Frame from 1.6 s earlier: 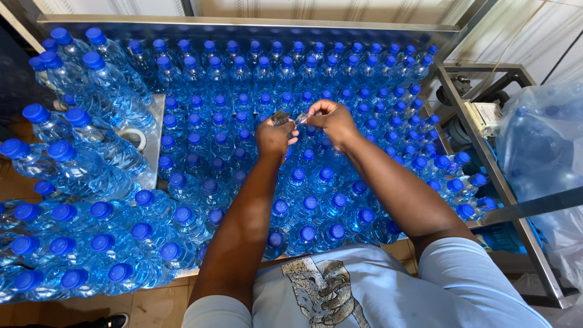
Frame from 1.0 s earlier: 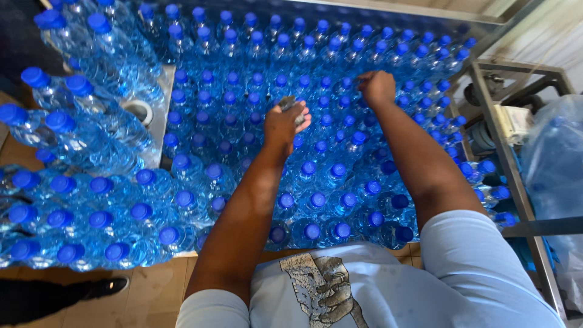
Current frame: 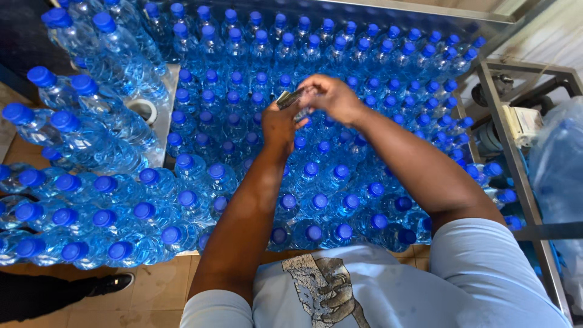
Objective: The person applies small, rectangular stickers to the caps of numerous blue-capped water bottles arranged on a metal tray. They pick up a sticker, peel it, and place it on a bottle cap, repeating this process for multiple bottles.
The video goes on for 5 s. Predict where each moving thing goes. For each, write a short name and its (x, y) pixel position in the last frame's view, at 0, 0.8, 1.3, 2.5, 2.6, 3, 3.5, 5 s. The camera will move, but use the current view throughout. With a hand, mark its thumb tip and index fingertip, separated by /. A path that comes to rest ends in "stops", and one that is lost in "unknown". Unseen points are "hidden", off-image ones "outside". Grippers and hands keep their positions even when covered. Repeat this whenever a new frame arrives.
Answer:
stack of small stickers: (290, 99) (290, 100) (289, 102) (277, 96) (277, 98) (278, 98) (275, 98) (267, 91)
left hand: (307, 97)/(301, 93) (310, 99)/(301, 94) (303, 100)/(298, 98) (294, 92)/(290, 91) (293, 91)/(288, 90) (293, 88)/(287, 89) (290, 90)/(285, 93) (282, 89)/(276, 89)
right hand: (295, 102)/(294, 86) (300, 103)/(309, 87) (309, 99)/(310, 96) (304, 96)/(321, 72) (297, 96)/(319, 71) (284, 108)/(281, 83) (294, 95)/(288, 62) (301, 76)/(301, 68)

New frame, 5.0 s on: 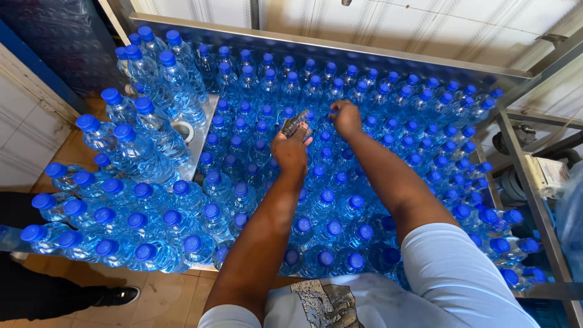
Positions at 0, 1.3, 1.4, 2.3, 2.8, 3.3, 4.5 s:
stack of small stickers: (293, 125) (319, 190) (324, 237) (294, 228) (293, 202) (284, 208) (282, 193)
small clear sticker: hidden hidden hidden (315, 235) (373, 149) hidden hidden
left hand: (307, 124)/(301, 124) (333, 206)/(332, 193) (342, 255)/(340, 250) (307, 237)/(311, 237) (303, 210)/(303, 199) (289, 211)/(291, 201) (298, 196)/(293, 191)
right hand: (324, 114)/(324, 107) (457, 325)/(449, 316) (403, 305)/(413, 286) (316, 246)/(325, 244) (374, 151)/(370, 151) (365, 138)/(362, 133) (303, 196)/(300, 184)

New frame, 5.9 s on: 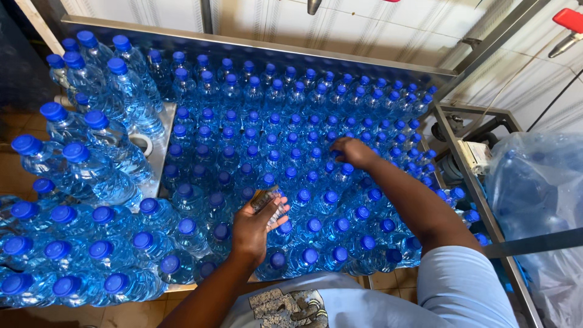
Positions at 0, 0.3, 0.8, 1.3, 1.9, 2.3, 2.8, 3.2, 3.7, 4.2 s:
stack of small stickers: (265, 200) (263, 199) (273, 195) (271, 197) (256, 197) (257, 196) (257, 196) (257, 197) (292, 221) (298, 225)
small clear sticker: hidden hidden hidden hidden hidden hidden hidden hidden (307, 219) (316, 229)
left hand: (278, 204)/(279, 199) (274, 202)/(275, 196) (286, 197)/(288, 191) (286, 200)/(286, 196) (274, 198)/(274, 192) (274, 198)/(274, 191) (274, 199)/(275, 192) (268, 200)/(273, 195) (310, 235)/(310, 226) (305, 233)/(309, 230)
right hand: (328, 167)/(324, 154) (334, 161)/(333, 141) (285, 203)/(284, 185) (296, 209)/(293, 204) (327, 166)/(328, 161) (323, 172)/(327, 163) (324, 180)/(331, 167) (306, 157)/(313, 149) (310, 229)/(313, 218) (321, 243)/(320, 238)

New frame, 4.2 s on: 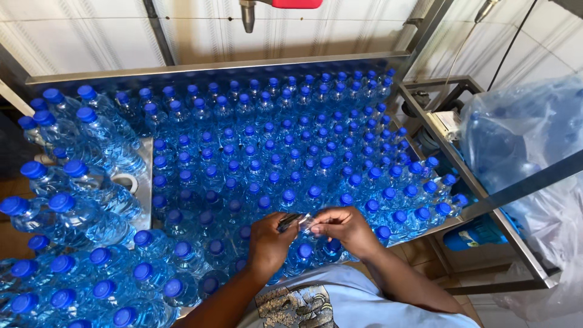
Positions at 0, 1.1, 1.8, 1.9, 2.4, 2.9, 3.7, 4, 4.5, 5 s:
stack of small stickers: (289, 222) (269, 220) (276, 210) (281, 212) (282, 215) (281, 217) (257, 212) (246, 208) (250, 202) (252, 206)
small clear sticker: (306, 221) (298, 173) hidden hidden hidden hidden hidden hidden hidden hidden
small clear sticker: hidden hidden (294, 192) (296, 200) (295, 207) (292, 201) (297, 174) hidden hidden hidden
left hand: (297, 228)/(300, 225) (283, 222)/(285, 219) (293, 210)/(290, 199) (300, 213)/(299, 207) (296, 218)/(298, 215) (296, 220)/(299, 220) (271, 210)/(275, 209) (255, 209)/(256, 202) (256, 206)/(259, 198) (267, 204)/(263, 199)
right hand: (313, 233)/(311, 229) (295, 180)/(294, 177) (301, 201)/(297, 193) (300, 204)/(297, 199) (303, 207)/(297, 205) (310, 202)/(298, 198) (296, 176)/(293, 173) (292, 180)/(289, 173) (295, 193)/(287, 182) (266, 204)/(266, 196)

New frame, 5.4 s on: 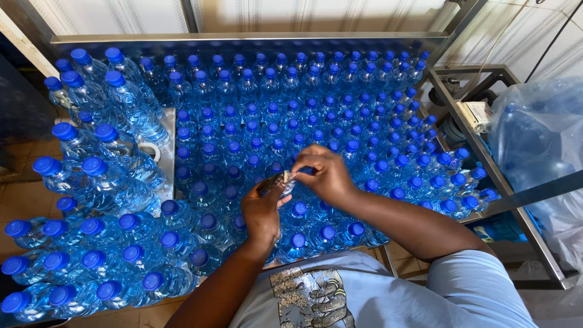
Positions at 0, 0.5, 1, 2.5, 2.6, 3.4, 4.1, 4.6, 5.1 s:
stack of small stickers: (274, 184) (264, 187) (258, 191) (282, 199) (284, 203) (271, 191) (262, 191) (257, 191) (254, 190)
small clear sticker: (288, 177) (313, 125) hidden hidden hidden hidden hidden hidden hidden
small clear sticker: hidden hidden hidden (304, 200) (302, 202) (327, 117) hidden hidden hidden
left hand: (285, 184)/(283, 183) (278, 187)/(275, 184) (272, 190)/(269, 185) (298, 201)/(297, 202) (298, 202)/(297, 199) (278, 191)/(278, 189) (265, 195)/(267, 189) (278, 192)/(272, 189) (273, 190)/(269, 191)
right hand: (292, 175)/(290, 171) (318, 126)/(313, 124) (314, 131)/(320, 123) (308, 208)/(312, 203) (309, 212)/(310, 207) (316, 113)/(317, 109) (293, 123)/(305, 110) (276, 198)/(272, 184) (278, 189)/(275, 170)

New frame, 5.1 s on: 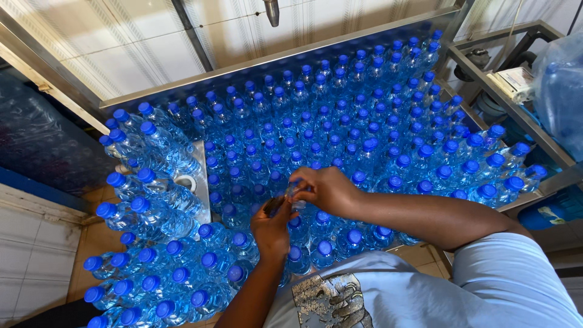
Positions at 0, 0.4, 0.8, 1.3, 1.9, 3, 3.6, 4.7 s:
small clear sticker: (291, 191) (289, 203) (312, 128) hidden hidden hidden hidden hidden
left hand: (292, 203)/(289, 204) (288, 205)/(284, 207) (281, 205)/(280, 206) (279, 210)/(277, 210) (283, 208)/(280, 209) (277, 209)/(280, 205) (278, 207)/(276, 208) (280, 210)/(279, 210)
right hand: (296, 201)/(290, 184) (301, 205)/(297, 203) (304, 132)/(306, 127) (300, 128)/(304, 119) (284, 215)/(278, 206) (308, 146)/(305, 143) (293, 160)/(306, 138) (320, 163)/(310, 163)

